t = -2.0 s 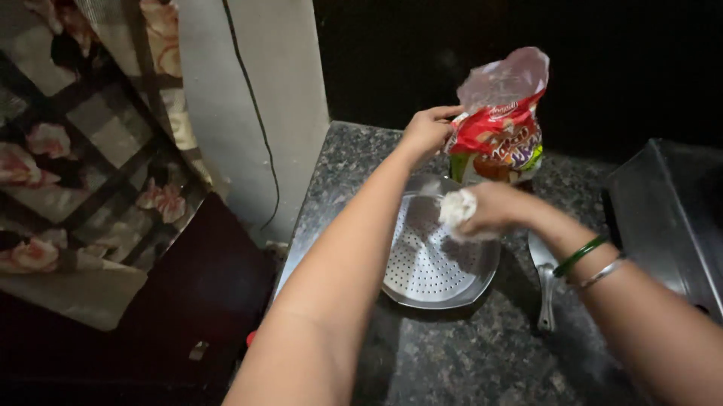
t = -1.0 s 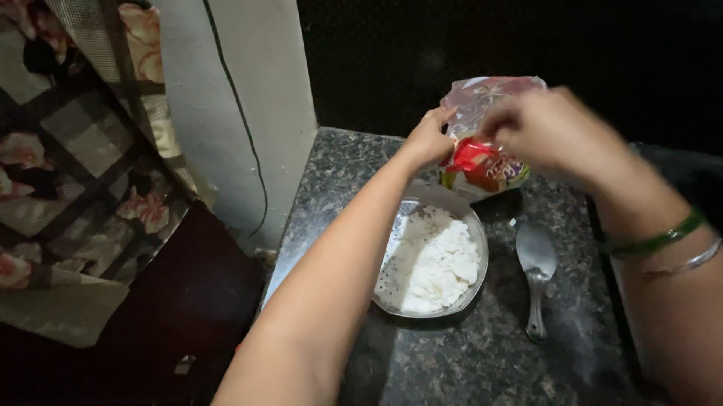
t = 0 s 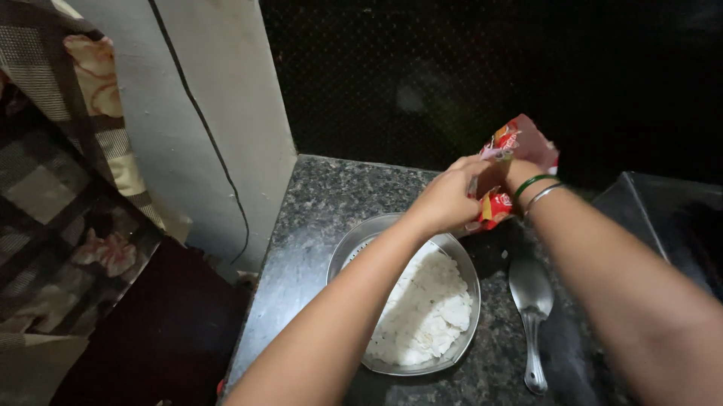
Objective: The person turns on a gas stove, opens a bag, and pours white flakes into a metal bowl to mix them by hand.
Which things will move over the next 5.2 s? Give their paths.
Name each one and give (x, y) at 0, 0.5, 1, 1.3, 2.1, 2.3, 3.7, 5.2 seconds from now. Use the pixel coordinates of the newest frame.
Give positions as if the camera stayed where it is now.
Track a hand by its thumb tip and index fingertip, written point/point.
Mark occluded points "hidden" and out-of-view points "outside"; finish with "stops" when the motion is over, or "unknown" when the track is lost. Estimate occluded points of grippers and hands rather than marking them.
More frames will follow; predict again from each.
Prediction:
red and green plastic bag: (504, 175) (498, 176) (498, 189) (500, 191) (512, 196) (530, 157) (530, 157) (490, 181)
white flakes: (423, 307) (423, 307) (423, 307) (423, 307) (423, 307) (423, 307) (422, 297) (445, 305)
left hand: (474, 202)/(491, 164) (471, 200)/(481, 157) (484, 168)/(472, 123) (468, 176)/(467, 132) (449, 134)/(472, 135) (421, 171)/(443, 172) (405, 270)/(394, 254) (407, 289)/(401, 256)
right hand: (474, 195)/(470, 180) (469, 200)/(466, 188) (488, 173)/(487, 149) (489, 171)/(486, 137) (496, 159)/(494, 122) (469, 216)/(466, 182) (419, 291)/(431, 244) (458, 207)/(467, 166)

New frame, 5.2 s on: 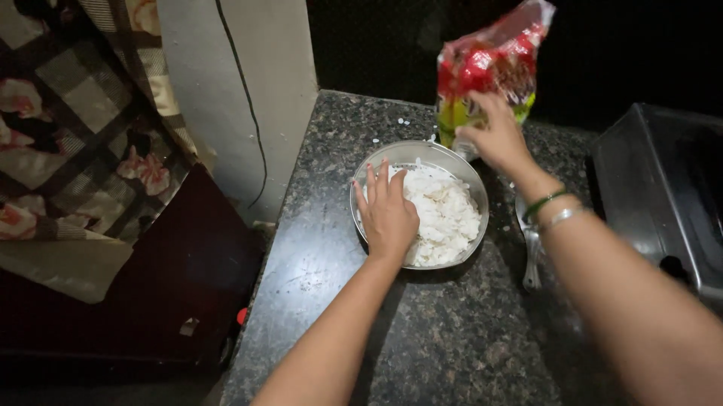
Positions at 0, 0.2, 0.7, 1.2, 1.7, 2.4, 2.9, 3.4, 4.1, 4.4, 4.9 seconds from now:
red and green plastic bag: (490, 77) (479, 79) (468, 84) stops
perforated metal bowl: (420, 204) (420, 204) (428, 208) (436, 209) (445, 222) (455, 223) (457, 224) (462, 226) (462, 216) (458, 228) (461, 219)
metal serving spoon: (529, 235) (529, 235) (529, 235) (535, 234) (546, 221) (541, 202) stops
white flakes: (436, 214) (440, 218) (438, 220) (434, 219) (442, 230) (451, 229) (451, 226) (458, 226) (456, 215) (454, 226) (457, 219)
left hand: (404, 201)/(401, 171) (402, 204)/(397, 175) (396, 196)/(386, 169) (367, 201)/(364, 168) (376, 201)/(378, 172) (372, 166)/(382, 164) (368, 174)/(381, 175) (373, 175)/(385, 176) (371, 175)/(385, 177) stops
right hand: (459, 134)/(472, 95) (450, 138)/(445, 98) (473, 170)/(475, 167) (506, 201)/(521, 189) (525, 203)/(537, 185) (514, 208)/(502, 205) (514, 203)/(503, 201) (518, 204)/(507, 205) stops

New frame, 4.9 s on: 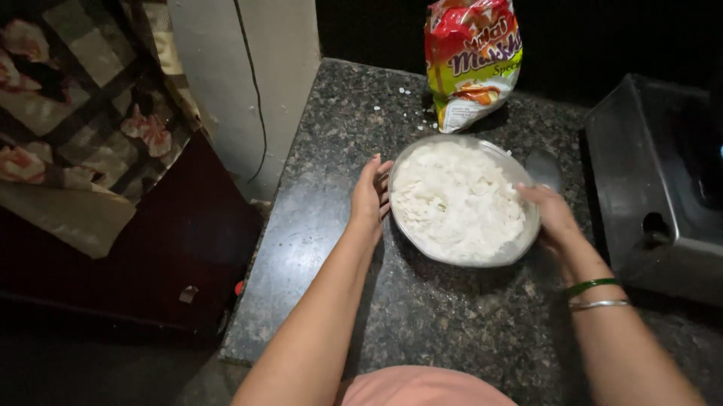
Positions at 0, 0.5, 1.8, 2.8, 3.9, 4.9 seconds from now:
white flakes: (459, 203) (457, 201) (453, 212) (449, 219) (455, 224) (446, 213)
left hand: (375, 158)/(393, 163) (377, 160)/(393, 165) (396, 172)/(415, 178) (394, 168)/(416, 175) (392, 162)/(412, 171) (382, 159)/(402, 169)
right hand: (522, 186)/(512, 191) (519, 188)/(510, 190) (516, 189)/(510, 190) (448, 249)/(431, 202) (427, 242)/(422, 202) (478, 256)/(458, 168)

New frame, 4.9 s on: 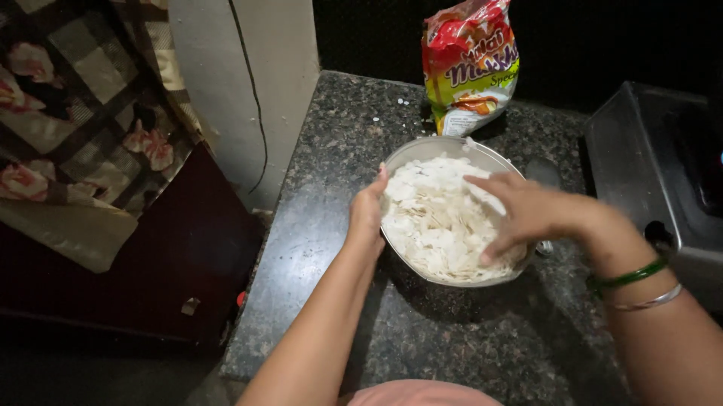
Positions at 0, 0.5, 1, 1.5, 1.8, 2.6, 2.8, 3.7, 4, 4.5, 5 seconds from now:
perforated metal bowl: (458, 211) (468, 213) (463, 216) (467, 218) (468, 225) (479, 212) (480, 209) (482, 209) (482, 211) (481, 215) (479, 209)
white flakes: (447, 220) (448, 220) (443, 223) (447, 225) (445, 231) (462, 220) (463, 216) (468, 217) (465, 220) (472, 226) (467, 221)
left hand: (383, 168)/(403, 177) (393, 167)/(412, 177) (388, 170)/(408, 178) (395, 169)/(412, 178) (398, 167)/(417, 178) (405, 162)/(424, 171) (404, 159)/(424, 169) (406, 159)/(427, 170) (405, 166)/(424, 174) (408, 165)/(428, 174) (403, 167)/(416, 173)
right hand: (480, 263)/(458, 175) (462, 255)/(435, 195) (468, 258)/(433, 209) (448, 263)/(420, 212) (438, 264)/(418, 213) (454, 244)/(433, 193) (471, 257)/(438, 209) (458, 237)/(449, 169) (464, 255)/(445, 202) (457, 225)/(443, 179) (454, 194)/(463, 162)

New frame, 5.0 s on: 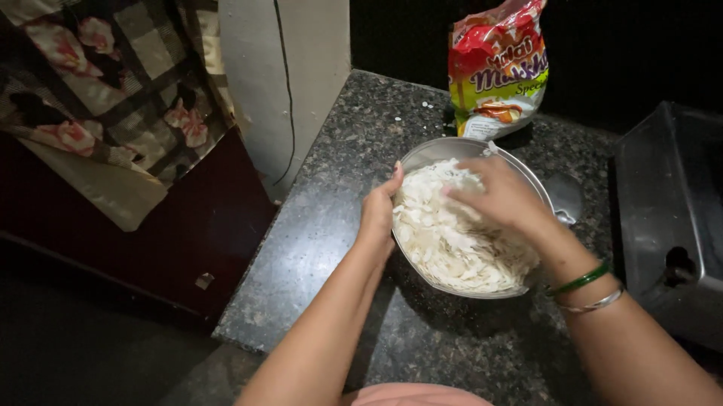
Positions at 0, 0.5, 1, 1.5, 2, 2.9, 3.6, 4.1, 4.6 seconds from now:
perforated metal bowl: (472, 218) (483, 229) (479, 226) (476, 226) (478, 223) (469, 208) (466, 214) (468, 218) (471, 216)
white flakes: (459, 229) (470, 247) (466, 240) (467, 236) (469, 234) (449, 212) (453, 221) stops
left hand: (400, 169)/(415, 176) (415, 170)/(427, 182) (406, 170)/(427, 178) (403, 171)/(420, 179) (401, 171)/(422, 181) (389, 163)/(412, 170) (393, 164)/(414, 175) stops
right hand: (446, 200)/(461, 170) (419, 220)/(420, 188) (447, 247)/(421, 202) (468, 246)/(451, 191) (454, 231)/(450, 176) (457, 278)/(421, 237) (457, 237)/(443, 195) (466, 244)/(444, 194) (456, 241)/(432, 193)

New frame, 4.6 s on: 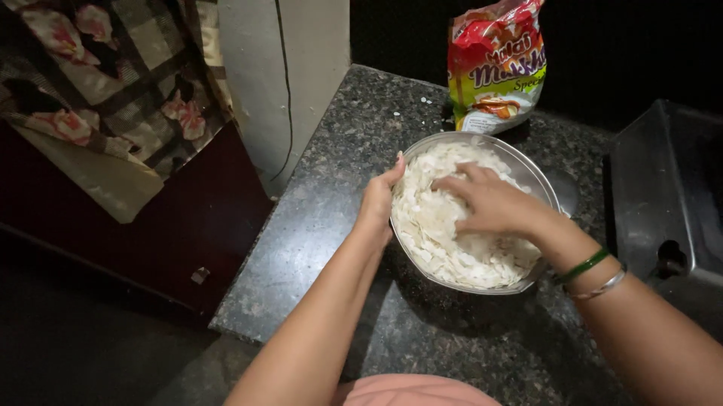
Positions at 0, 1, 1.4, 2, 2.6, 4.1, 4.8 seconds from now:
perforated metal bowl: (474, 212) (482, 219) (471, 210) (476, 216) (473, 216) (462, 203) (468, 209)
white flakes: (459, 219) (472, 237) (455, 222) (463, 225) (462, 225) (446, 209) (451, 215)
left hand: (401, 158)/(427, 165) (413, 156)/(434, 169) (398, 155)/(422, 167) (403, 156)/(428, 168) (402, 157)/(427, 165) (389, 158)/(410, 167) (392, 156)/(414, 167)
right hand: (459, 236)/(436, 187) (424, 222)/(421, 184) (473, 240)/(448, 206) (444, 249)/(419, 205) (439, 231)/(427, 196) (473, 241)/(464, 169) (450, 226)/(443, 199)

